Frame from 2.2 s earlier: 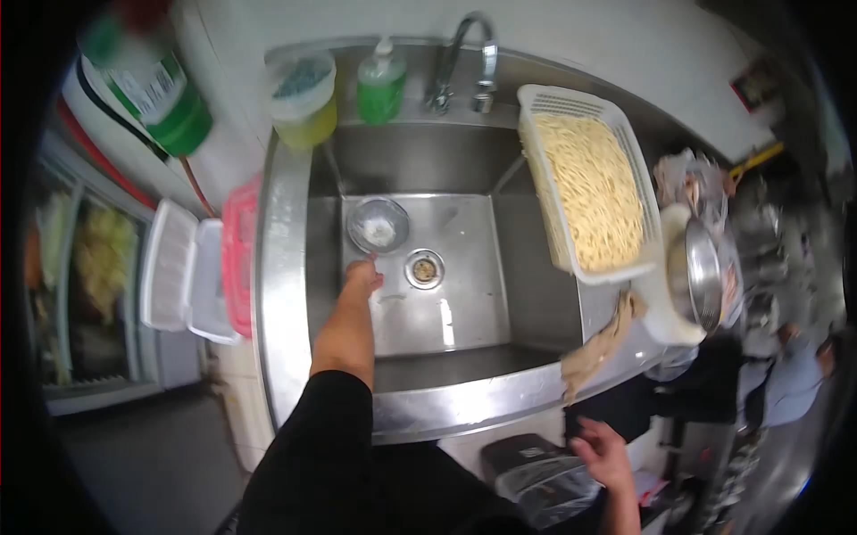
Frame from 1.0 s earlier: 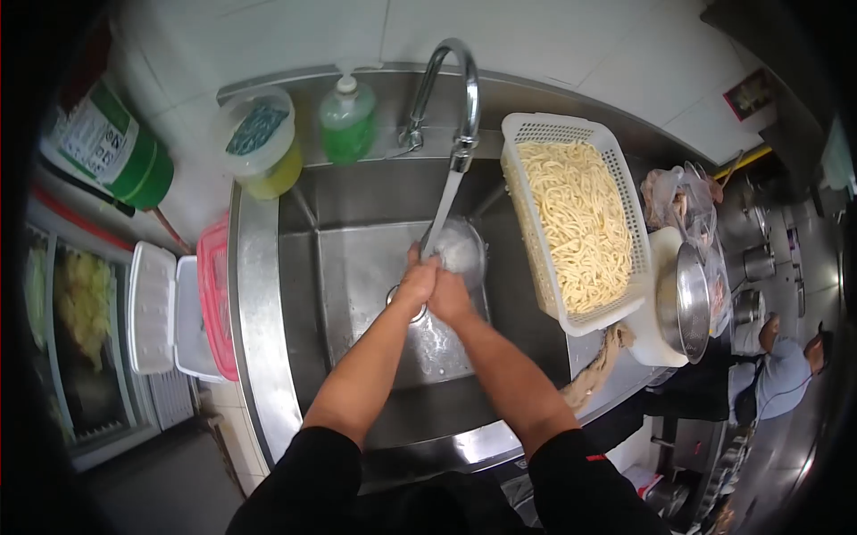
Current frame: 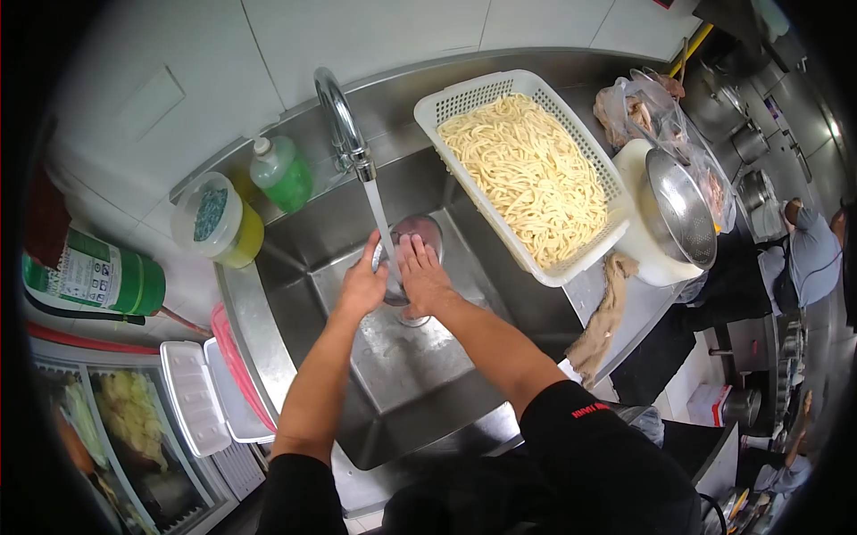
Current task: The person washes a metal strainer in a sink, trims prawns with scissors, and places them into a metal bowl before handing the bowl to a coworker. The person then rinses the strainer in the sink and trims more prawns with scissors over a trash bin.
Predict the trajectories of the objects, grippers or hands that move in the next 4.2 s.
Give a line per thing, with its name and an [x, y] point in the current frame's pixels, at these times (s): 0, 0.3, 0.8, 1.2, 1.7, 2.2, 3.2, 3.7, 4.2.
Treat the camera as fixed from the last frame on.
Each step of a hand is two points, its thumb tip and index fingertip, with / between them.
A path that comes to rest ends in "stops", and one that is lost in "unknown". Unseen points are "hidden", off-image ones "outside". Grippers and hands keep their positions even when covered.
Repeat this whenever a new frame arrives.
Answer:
small metal bowl: [410, 257] [404, 258] [381, 252] [422, 297] [492, 354] [697, 463] [698, 524] stops
left hand: [381, 265]/[374, 231] [374, 267]/[366, 239] [365, 258]/[371, 259] [367, 233]/[376, 233] [387, 251]/[381, 231] [682, 448]/[682, 441] [690, 514]/[697, 502] [693, 501]/[692, 495] [703, 513]/[701, 513]
right hand: [398, 309]/[395, 255] [412, 308]/[398, 261] [381, 256]/[385, 253] [426, 254]/[430, 269] [483, 368]/[492, 362] [667, 488]/[684, 482] [687, 522]/[685, 523] [689, 503]/[688, 508] [701, 517]/[701, 524]

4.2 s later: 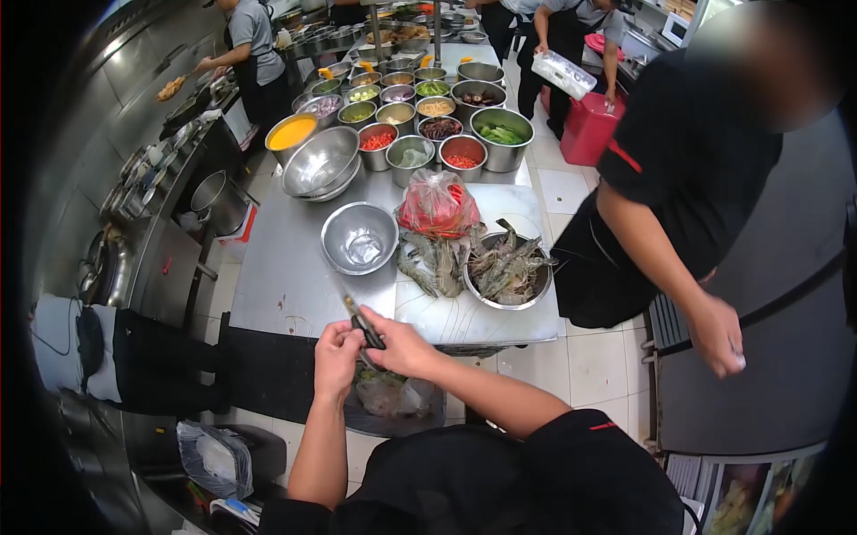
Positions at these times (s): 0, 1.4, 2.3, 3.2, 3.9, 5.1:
black-handled kitchen scissors: [360, 322] [336, 418] [358, 414] [320, 383] [309, 404] [318, 407]
raw grey prawn: hidden [319, 417] [306, 392] [317, 395] [270, 351] [274, 349]
left hand: [354, 330]/[356, 324] [301, 391]/[312, 400] [305, 406]/[296, 396] [293, 377]/[310, 377] [243, 334]/[262, 335] [243, 325]/[268, 338]
right hand: [367, 351]/[367, 305] [343, 448]/[338, 423] [352, 434]/[359, 422] [321, 412]/[325, 380] [320, 411]/[298, 427] [305, 436]/[312, 412]

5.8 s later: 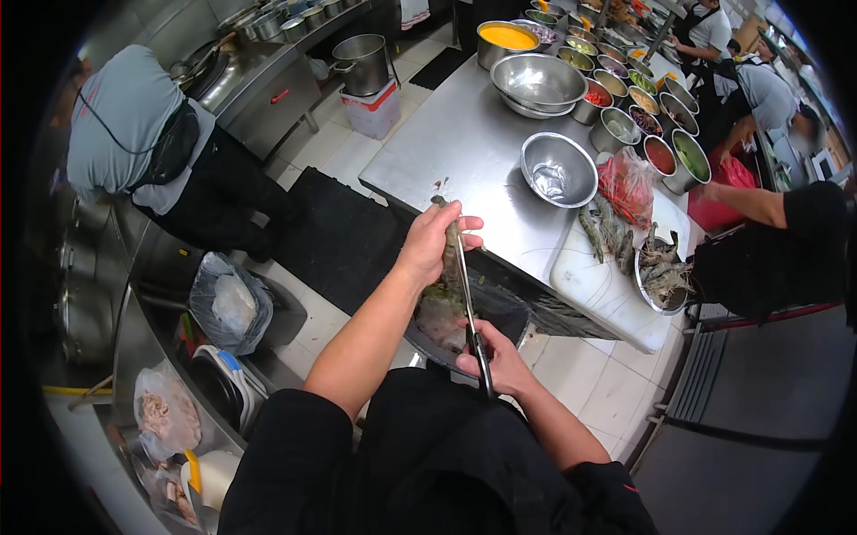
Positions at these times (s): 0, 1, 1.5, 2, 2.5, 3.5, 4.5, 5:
black-handled kitchen scissors: [473, 325] [514, 327] [529, 329] [615, 359] [572, 355] [475, 352] [515, 302] [521, 299]
raw grey prawn: [451, 245] [478, 257] [489, 249] [561, 163] stops
raw grey prawn: hidden hidden hidden hidden [507, 249] [421, 298] [488, 317] [486, 294]
left hand: [449, 195]/[460, 215] [486, 208]/[501, 232] [511, 220]/[517, 240] [602, 213]/[598, 206] [512, 247]/[507, 255] [418, 310]/[401, 304] [484, 334]/[478, 309] [475, 266]/[492, 273]
right hand: [454, 357]/[460, 326] [500, 350]/[497, 335] [518, 351]/[513, 340] [602, 375]/[600, 360] [562, 388]/[560, 354] [474, 381]/[464, 355] [495, 339]/[497, 307] [501, 328]/[516, 292]

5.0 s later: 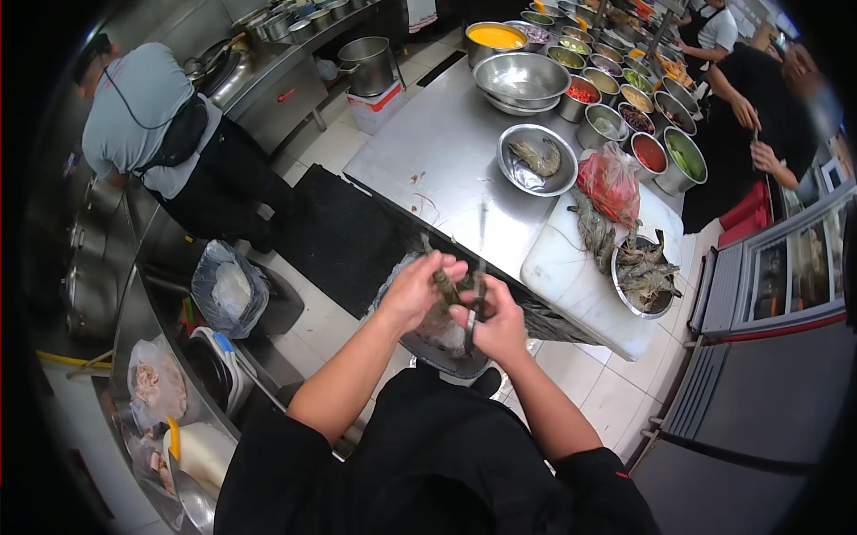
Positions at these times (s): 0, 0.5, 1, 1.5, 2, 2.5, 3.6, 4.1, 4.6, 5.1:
black-handled kitchen scissors: [477, 288] [491, 316] [492, 310] [479, 311] [483, 306] [487, 303] [529, 332] [572, 343] [510, 341] [408, 342]
raw grey prawn: [443, 281] [461, 218] [458, 216] [456, 229] [460, 236] [464, 230] [517, 152] [519, 163] stops
raw grey prawn: hidden hidden hidden hidden hidden hidden hidden [597, 234] [387, 253] [356, 295]
left hand: [433, 252]/[453, 261] [454, 186]/[473, 204] [465, 188]/[473, 209] [461, 174]/[468, 203] [460, 179]/[472, 208] [457, 176]/[476, 210] [544, 143]/[530, 161] [586, 230]/[583, 226] [390, 265]/[392, 261] [360, 296]/[343, 296]
right hand: [453, 314]/[474, 280] [532, 351]/[462, 341] [524, 342]/[466, 331] [462, 342]/[466, 317] [465, 335]/[470, 316] [469, 330]/[472, 306] [512, 364]/[514, 333] [553, 366]/[555, 343] [489, 371]/[498, 339] [406, 366]/[406, 352]

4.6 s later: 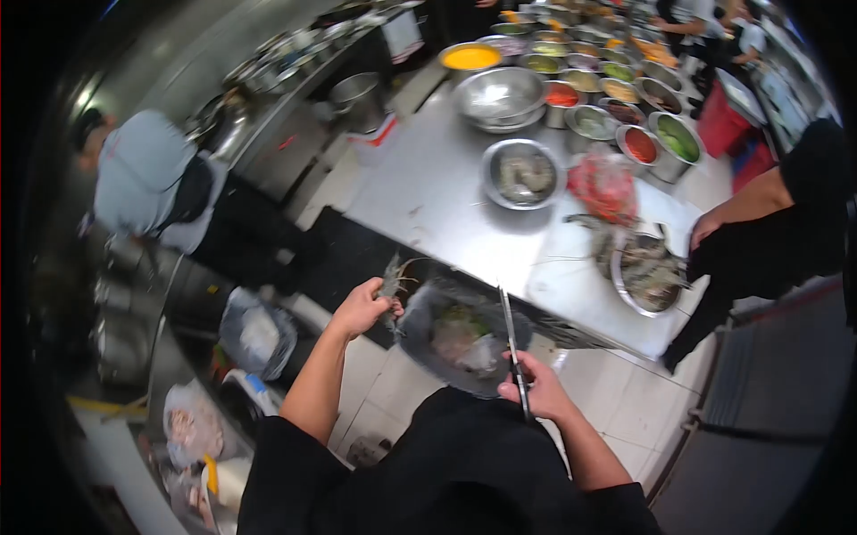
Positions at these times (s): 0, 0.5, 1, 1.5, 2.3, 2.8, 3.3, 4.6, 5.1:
black-handled kitchen scissors: [516, 358] [422, 369] [472, 369] [452, 359] [473, 354] [474, 337] [474, 324] [478, 347] [480, 350]
raw grey prawn: [391, 289] [375, 331] [371, 322] [423, 339] [432, 319] [447, 371] [449, 343] [449, 255] [458, 269]
left hand: [394, 300]/[397, 295] [374, 331]/[359, 332] [378, 316]/[373, 321] [431, 314]/[433, 325] [432, 327]/[424, 317] [446, 378]/[447, 361] [453, 358]/[444, 342] [441, 246]/[453, 257] [447, 237]/[459, 258]
right hand: [497, 390]/[505, 358] [420, 392]/[423, 379] [465, 387]/[466, 376] [444, 379]/[444, 369] [465, 370]/[467, 369] [463, 371]/[472, 334] [459, 353]/[473, 326] [507, 367]/[459, 370] [463, 378]/[469, 354]

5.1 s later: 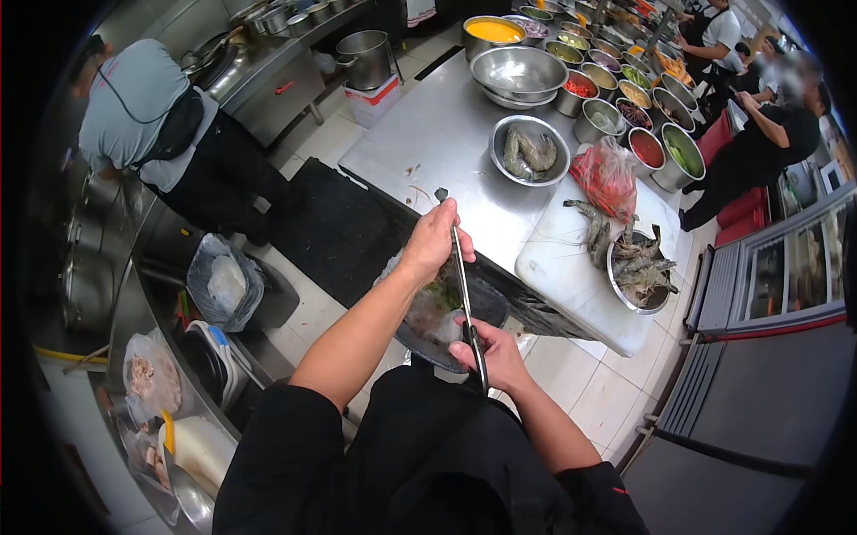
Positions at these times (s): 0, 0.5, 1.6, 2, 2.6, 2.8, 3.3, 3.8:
black-handled kitchen scissors: [469, 321] [473, 318] [483, 309] [542, 340] [557, 351] [540, 344] [451, 340] [425, 336]
raw grey prawn: [450, 235] [457, 237] [461, 244] [527, 126] [527, 148] stops
raw grey prawn: [591, 218] [591, 218] [591, 218] [591, 218] [573, 229] [533, 242] [290, 337] [396, 298]
left hand: [451, 198]/[459, 222] [456, 197]/[465, 225] [463, 203]/[474, 229] [564, 128]/[546, 128] [571, 227]/[573, 223] [523, 246]/[519, 235] [294, 307]/[296, 313] [397, 275]/[404, 289]
right hand: [450, 349]/[456, 324] [455, 342]/[461, 323] [465, 328]/[467, 318] [523, 364]/[528, 343] [542, 369]/[545, 355] [525, 364]/[530, 348] [443, 364]/[450, 340] [419, 363]/[414, 343]

